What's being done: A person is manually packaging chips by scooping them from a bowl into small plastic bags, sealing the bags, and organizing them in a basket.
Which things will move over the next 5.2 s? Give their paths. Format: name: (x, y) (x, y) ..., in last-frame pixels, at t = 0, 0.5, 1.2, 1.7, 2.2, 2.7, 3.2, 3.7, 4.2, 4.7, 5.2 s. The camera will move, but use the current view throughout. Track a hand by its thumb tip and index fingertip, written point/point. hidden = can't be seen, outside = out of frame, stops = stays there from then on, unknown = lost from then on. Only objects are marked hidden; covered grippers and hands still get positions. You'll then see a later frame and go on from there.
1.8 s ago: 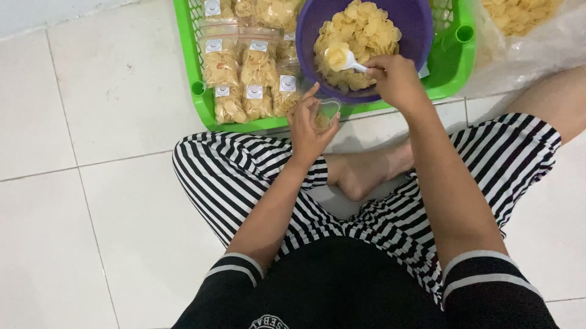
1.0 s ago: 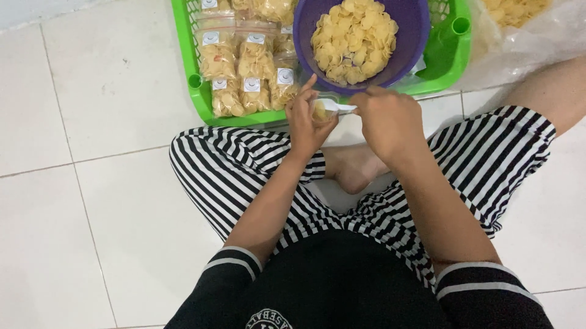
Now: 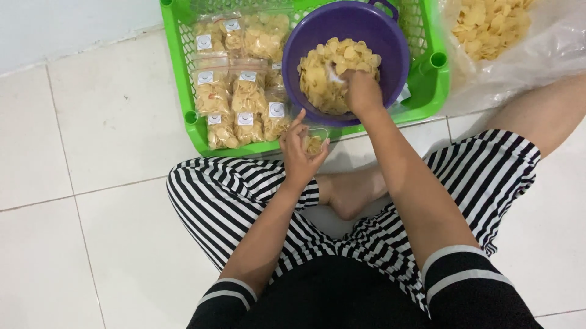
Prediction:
white plastic spoon: (339, 79) (338, 86) (344, 138) (332, 139) (323, 139) (338, 98) stops
small clear zip bag of chips: (315, 143) (315, 141) (320, 139) (315, 141) (310, 140) (299, 144) (321, 147) (335, 147) (339, 143) (329, 146) (335, 144)
left hand: (327, 140)/(309, 129) (327, 139)/(309, 128) (328, 143)/(309, 128) (329, 142)/(309, 127) (324, 138)/(305, 127) (317, 142)/(291, 130) (307, 164)/(298, 118) (326, 160)/(319, 146) (324, 153)/(323, 141) (325, 157)/(323, 147) (327, 162)/(321, 138)
right hand: (351, 89)/(343, 76) (346, 89)/(339, 84) (362, 142)/(351, 139) (357, 148)/(349, 143) (349, 146)/(339, 146) (339, 138)/(344, 111) (320, 153)/(323, 127) (348, 132)/(343, 137) (350, 125)/(347, 123) (329, 129)/(330, 122) (346, 126)/(342, 127)

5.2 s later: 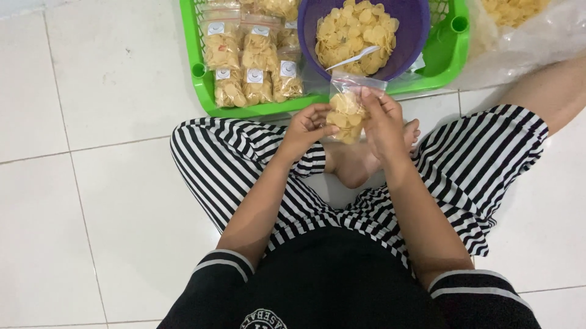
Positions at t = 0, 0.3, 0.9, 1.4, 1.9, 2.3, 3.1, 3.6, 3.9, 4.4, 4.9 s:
white plastic spoon: (355, 58) (355, 58) (355, 58) (355, 58) (355, 58) (355, 58) (340, 63) (384, 43) (369, 45) (395, 39) (352, 84)
small clear zip bag of chips: (350, 110) (344, 112) (342, 133) (338, 132) (338, 131) (325, 119) (318, 116) (321, 113) (323, 112) (322, 108) (323, 108)
left hand: (339, 130)/(334, 105) (336, 123)/(335, 106) (343, 124)/(344, 123) (335, 112)/(340, 116) (356, 145)/(338, 108) (339, 129)/(325, 101) (331, 120)/(317, 103) (336, 117)/(320, 98) (337, 117)/(321, 100) (339, 112)/(321, 98) (341, 110)/(317, 97)
right hand: (364, 89)/(360, 91) (357, 87)/(350, 89) (356, 112)/(355, 108) (354, 111)/(357, 109) (352, 117)/(353, 112) (345, 116)/(346, 119) (346, 68)/(334, 53) (390, 33)/(387, 39) (378, 39)/(370, 41) (419, 20)/(407, 30) (359, 74)/(356, 80)

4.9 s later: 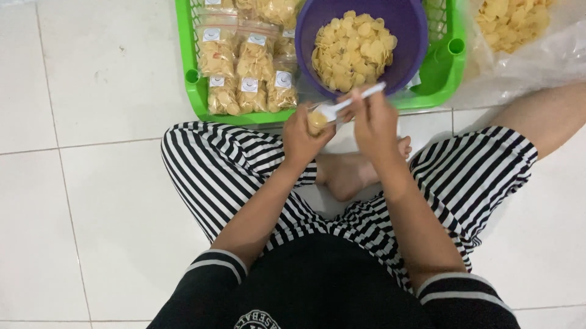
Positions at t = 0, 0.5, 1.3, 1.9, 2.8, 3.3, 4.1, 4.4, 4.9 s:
white plastic spoon: (347, 102) (334, 122) (370, 63) (369, 63) (337, 111) (357, 86) stops
small clear zip bag of chips: (319, 120) (316, 127) (314, 128) (317, 125) (315, 116) (314, 124) (349, 127) (348, 125) (354, 131)
left hand: (336, 124)/(313, 109) (332, 128)/(314, 111) (325, 131)/(315, 118) (328, 129)/(316, 116) (331, 121)/(315, 106) (329, 130)/(316, 103) (341, 155)/(338, 126) (341, 148)/(338, 131) (339, 146)/(336, 125)
right hand: (355, 92)/(352, 98) (341, 115)/(336, 119) (371, 54)/(371, 63) (389, 55)/(378, 59) (347, 115)/(341, 111) (352, 105)/(354, 96) (363, 125)/(361, 119) (346, 134)/(358, 117) (345, 132)/(356, 116)

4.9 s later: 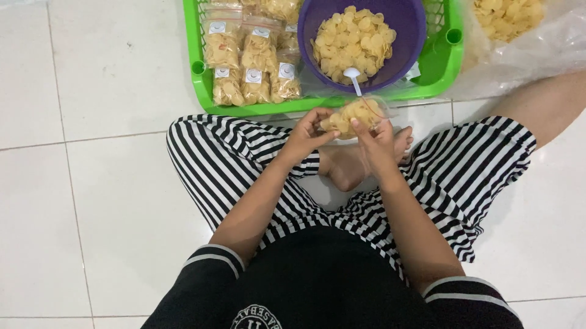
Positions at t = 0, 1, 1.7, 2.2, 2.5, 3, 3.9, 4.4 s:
small clear zip bag of chips: (354, 119) (341, 97) (344, 86) (349, 80) (334, 91) (344, 98) (349, 87) (348, 94)
left hand: (341, 134)/(337, 114) (332, 78)/(327, 77) (349, 69)/(341, 64) (351, 96)/(345, 47) (338, 107)/(338, 88) (354, 112)/(347, 95) (360, 99)/(351, 84) (362, 106)/(352, 91)
right hand: (346, 119)/(356, 104) (344, 80)/(338, 76) (351, 61)/(345, 69) (384, 63)/(361, 52) (349, 74)/(353, 55) (445, 62)/(446, 56) (414, 83)/(411, 85) (452, 66)/(453, 51)

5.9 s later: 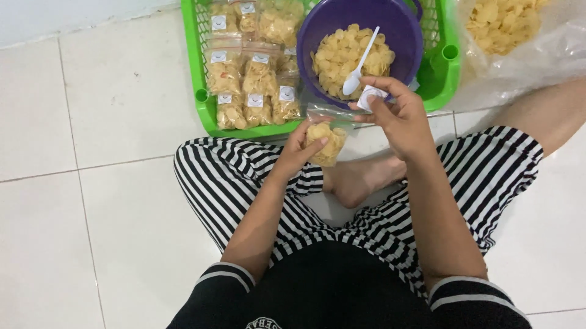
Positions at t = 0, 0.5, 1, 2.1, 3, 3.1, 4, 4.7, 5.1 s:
small clear zip bag of chips: (326, 138) (326, 147) (326, 150) (323, 151) (324, 149) (324, 148) (329, 145) (328, 138) (341, 137)
small white paper label: (371, 99) (341, 122) (336, 144) (332, 153) (341, 149) (342, 148) (335, 143) (329, 146) (344, 142)
left hand: (329, 139)/(330, 118) (315, 135)/(333, 125) (318, 134)/(335, 130) (318, 139)/(335, 130) (316, 134)/(332, 126) (315, 136)/(330, 128) (320, 135)/(330, 124) (333, 140)/(330, 123) (347, 135)/(346, 124)
right hand: (367, 97)/(361, 78) (348, 120)/(350, 118) (331, 150)/(343, 149) (331, 148)/(328, 153) (346, 143)/(338, 141) (348, 147)/(341, 147) (340, 133)/(335, 133) (344, 116)/(349, 88) (350, 119)/(348, 115)

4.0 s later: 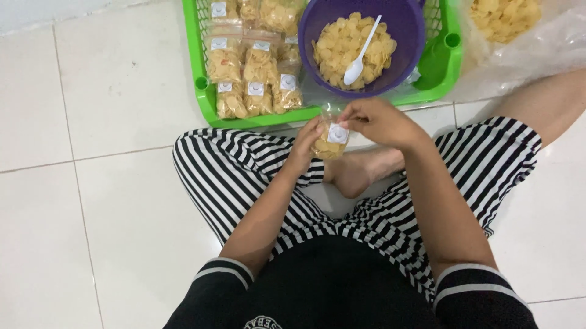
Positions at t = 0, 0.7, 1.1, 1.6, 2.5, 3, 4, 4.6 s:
small clear zip bag of chips: (331, 135) (330, 129) (344, 127) (341, 137) (338, 148) (333, 149) (339, 147) (334, 151)
small white paper label: (338, 133) (332, 137) (347, 132) (342, 143) (336, 151) (330, 153) (334, 153) (328, 159)
left hand: (323, 126)/(332, 115) (336, 131)/(332, 114) (350, 126)/(348, 114) (346, 133)/(344, 122) (348, 140)/(349, 133) (344, 139)/(344, 133) (355, 144)/(357, 132) (344, 144)/(352, 138)
right hand: (343, 122)/(339, 123) (348, 105)/(354, 76) (354, 109)/(351, 105) (351, 130)/(344, 117) (346, 130)/(341, 121) (359, 133)/(356, 124) (358, 135)/(359, 129) (362, 141)/(361, 139)

